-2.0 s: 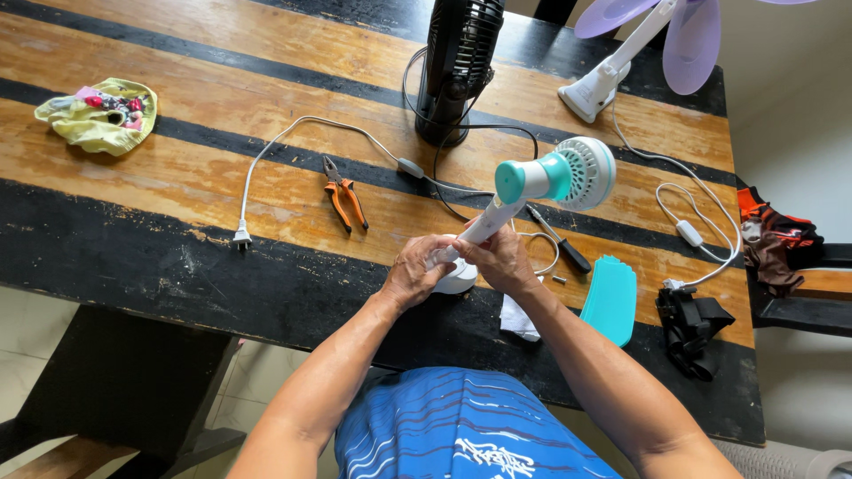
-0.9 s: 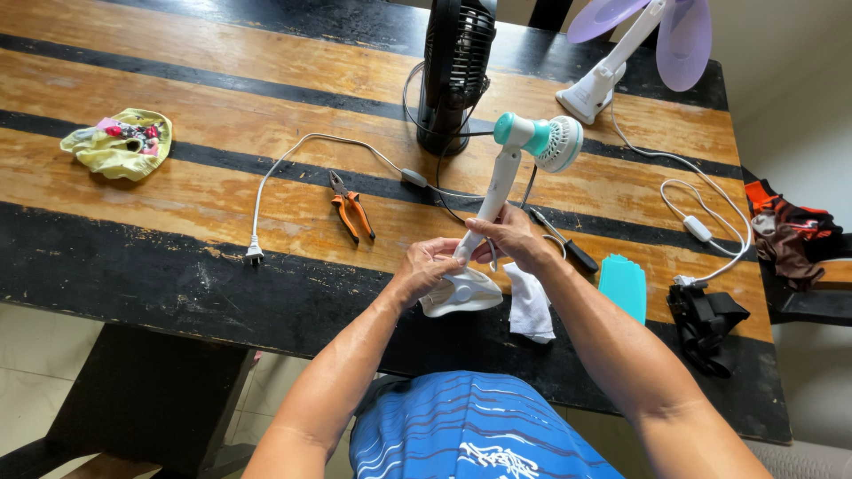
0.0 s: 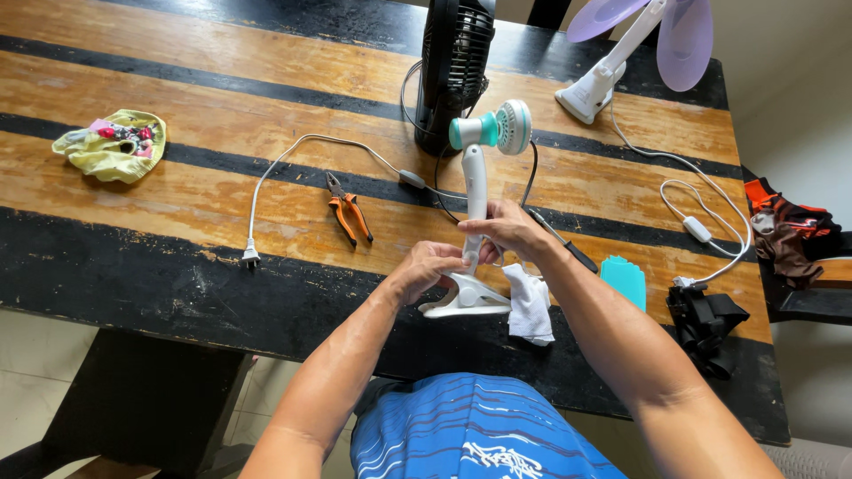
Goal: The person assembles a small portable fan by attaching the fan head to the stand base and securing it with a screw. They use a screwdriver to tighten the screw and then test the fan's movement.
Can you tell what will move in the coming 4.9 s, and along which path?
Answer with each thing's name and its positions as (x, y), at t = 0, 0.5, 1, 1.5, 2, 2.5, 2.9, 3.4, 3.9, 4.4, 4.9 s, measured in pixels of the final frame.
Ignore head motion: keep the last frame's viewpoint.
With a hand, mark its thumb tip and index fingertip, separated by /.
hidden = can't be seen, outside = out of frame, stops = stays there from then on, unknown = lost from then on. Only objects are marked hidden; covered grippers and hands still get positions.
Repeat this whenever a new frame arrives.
white and teal clip fan: (475, 202) (470, 212) (476, 206) (487, 195) (487, 199) (484, 213) (487, 211) (495, 206) stops
left hand: (468, 261)/(471, 257) (457, 260)/(463, 264) (466, 257)/(465, 265) (475, 264)/(471, 248) (476, 257)/(466, 241) (474, 260)/(462, 241) (473, 255)/(464, 240) stops
right hand: (461, 222)/(471, 224) (458, 229)/(466, 233) (461, 226)/(469, 229) (467, 222)/(475, 218) (467, 230)/(472, 218) (462, 243)/(468, 225) (461, 240)/(468, 223) (474, 222)/(479, 212) (471, 222)/(478, 215) (471, 221)/(478, 212) (475, 219)/(482, 206)

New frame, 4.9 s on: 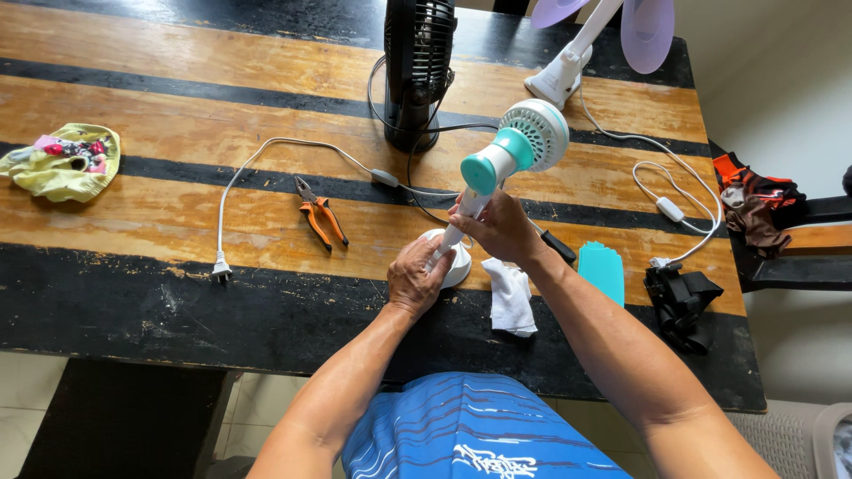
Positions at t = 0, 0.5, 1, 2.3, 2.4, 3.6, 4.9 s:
white and teal clip fan: (474, 201) (480, 206) (478, 206) (460, 214) (459, 213) (461, 222) (458, 223)
left hand: (454, 252)/(445, 235) (454, 255)/(443, 237) (449, 266)/(445, 238) (464, 275)/(455, 252) (463, 275)/(457, 254) (466, 276)/(468, 264) (462, 278)/(464, 266)
right hand: (453, 219)/(459, 205) (456, 223)/(460, 213) (454, 225)/(459, 214) (451, 239)/(451, 205) (451, 240)/(451, 206) (509, 286)/(510, 284) (496, 261)/(492, 266)

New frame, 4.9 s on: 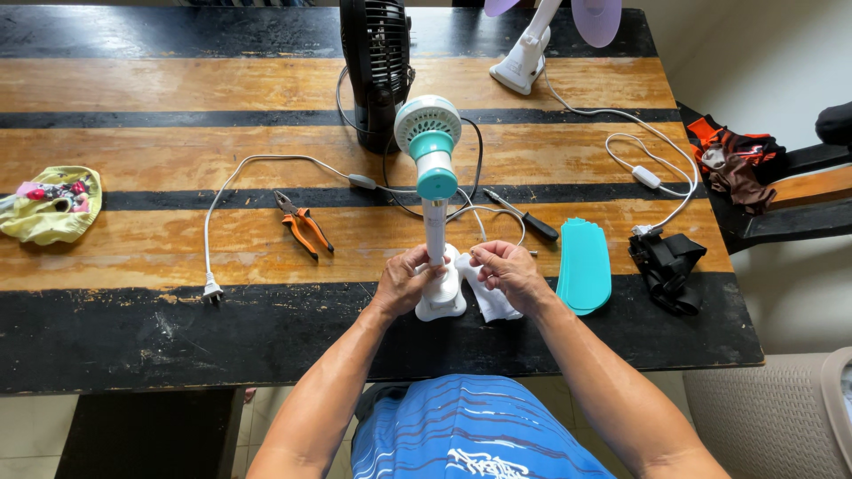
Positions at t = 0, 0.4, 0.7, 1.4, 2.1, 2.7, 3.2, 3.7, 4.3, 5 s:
white and teal clip fan: (435, 216) (412, 209) (404, 208) (391, 206) (398, 202) (405, 203) stops
left hand: (445, 269)/(447, 257) (433, 267)/(438, 250) (424, 261)/(439, 246) (415, 259)/(435, 244) (431, 259)/(444, 241) (438, 261)/(448, 242) (439, 263)/(449, 244) stops
right hand: (478, 249)/(476, 254) (472, 249)/(468, 252) (450, 255)/(448, 252) (439, 254)/(443, 257) (437, 258)/(439, 255) (443, 256)/(451, 258) (445, 256)/(452, 259) stops

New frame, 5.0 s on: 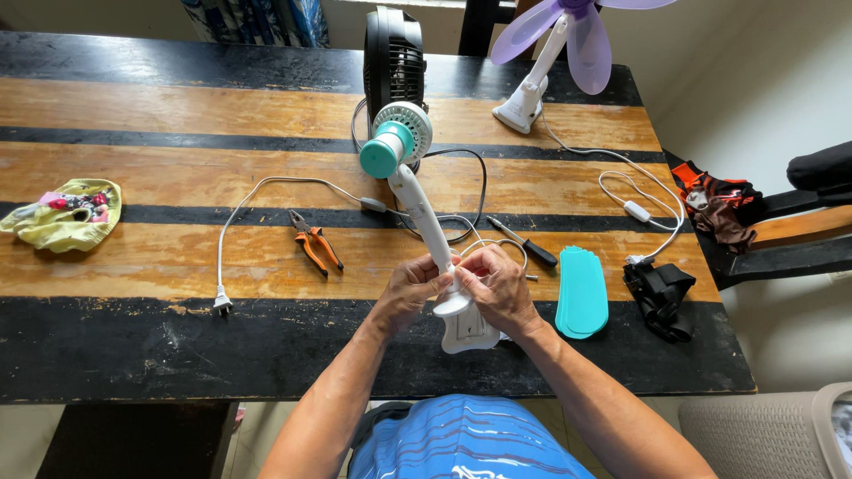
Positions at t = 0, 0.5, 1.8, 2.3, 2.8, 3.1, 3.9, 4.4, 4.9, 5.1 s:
white and teal clip fan: (423, 217) (423, 217) (433, 218) (432, 220) (428, 218) (421, 219) (404, 220) (420, 222) (504, 251) (517, 264)
left hand: (450, 277)/(458, 259) (451, 275)/(460, 257) (457, 278)/(467, 260) (457, 281)/(465, 264) (452, 278)/(462, 262) (448, 274)/(457, 261) (440, 262)/(442, 250) (445, 271)/(441, 264) (449, 296)/(446, 280) (458, 294)/(457, 285)
right hand: (458, 271)/(464, 270) (453, 276)/(459, 273) (465, 274)/(468, 254) (462, 274)/(466, 255) (457, 271)/(467, 254) (459, 268)/(457, 259) (463, 252)/(446, 231) (449, 267)/(447, 251) (460, 264)/(453, 272) (477, 263)/(465, 276)

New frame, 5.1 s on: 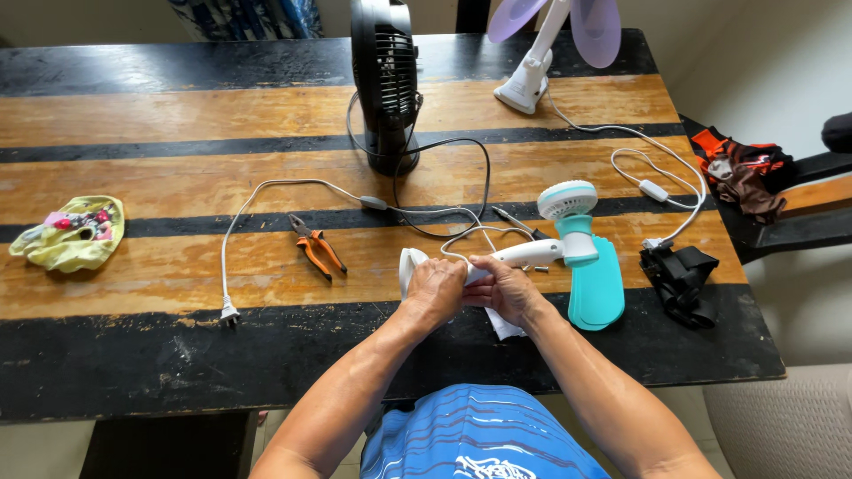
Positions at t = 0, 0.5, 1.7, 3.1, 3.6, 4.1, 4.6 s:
white and teal clip fan: (518, 255) (550, 266) (564, 262) (555, 271) (555, 277) (556, 277) (558, 284)
left hand: (458, 289)/(457, 279) (487, 275)/(490, 256) (495, 255)/(472, 211) (491, 273)/(490, 266) (488, 274)/(485, 278) (489, 273)/(489, 272) (492, 276)/(497, 268)
right hand: (476, 257)/(465, 270) (514, 264)/(504, 263) (542, 257)/(535, 252) (527, 267)/(518, 265) (526, 270)/(519, 269) stops

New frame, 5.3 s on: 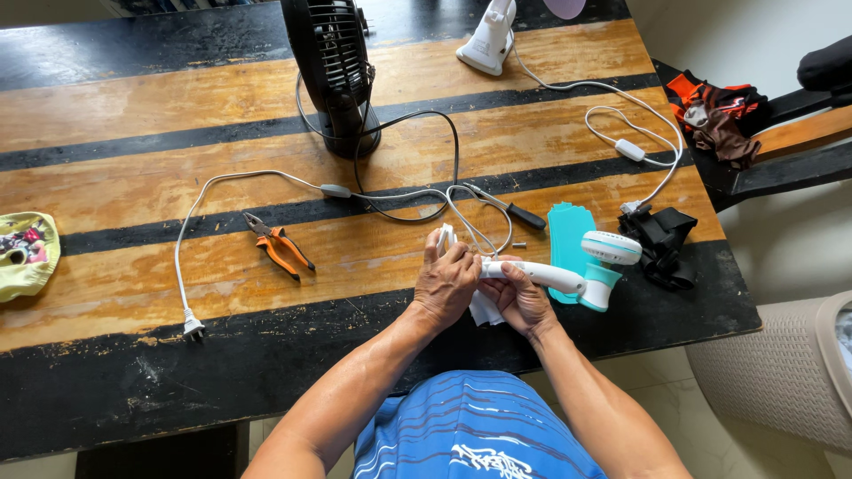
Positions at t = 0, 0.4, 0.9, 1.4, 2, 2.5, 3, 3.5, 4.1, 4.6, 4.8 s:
small metal screw: (519, 245) (519, 245) (519, 245) hidden hidden hidden hidden hidden (470, 270) (473, 270) hidden
left hand: (471, 270)/(473, 260) (473, 275)/(474, 252) (504, 234)/(501, 235) (516, 233)/(514, 237) (519, 228)/(519, 225) (468, 258)/(474, 256) (464, 272)/(467, 274) (471, 271)/(474, 272) (475, 280)/(470, 264) (474, 279)/(469, 271) (474, 279)/(475, 270)

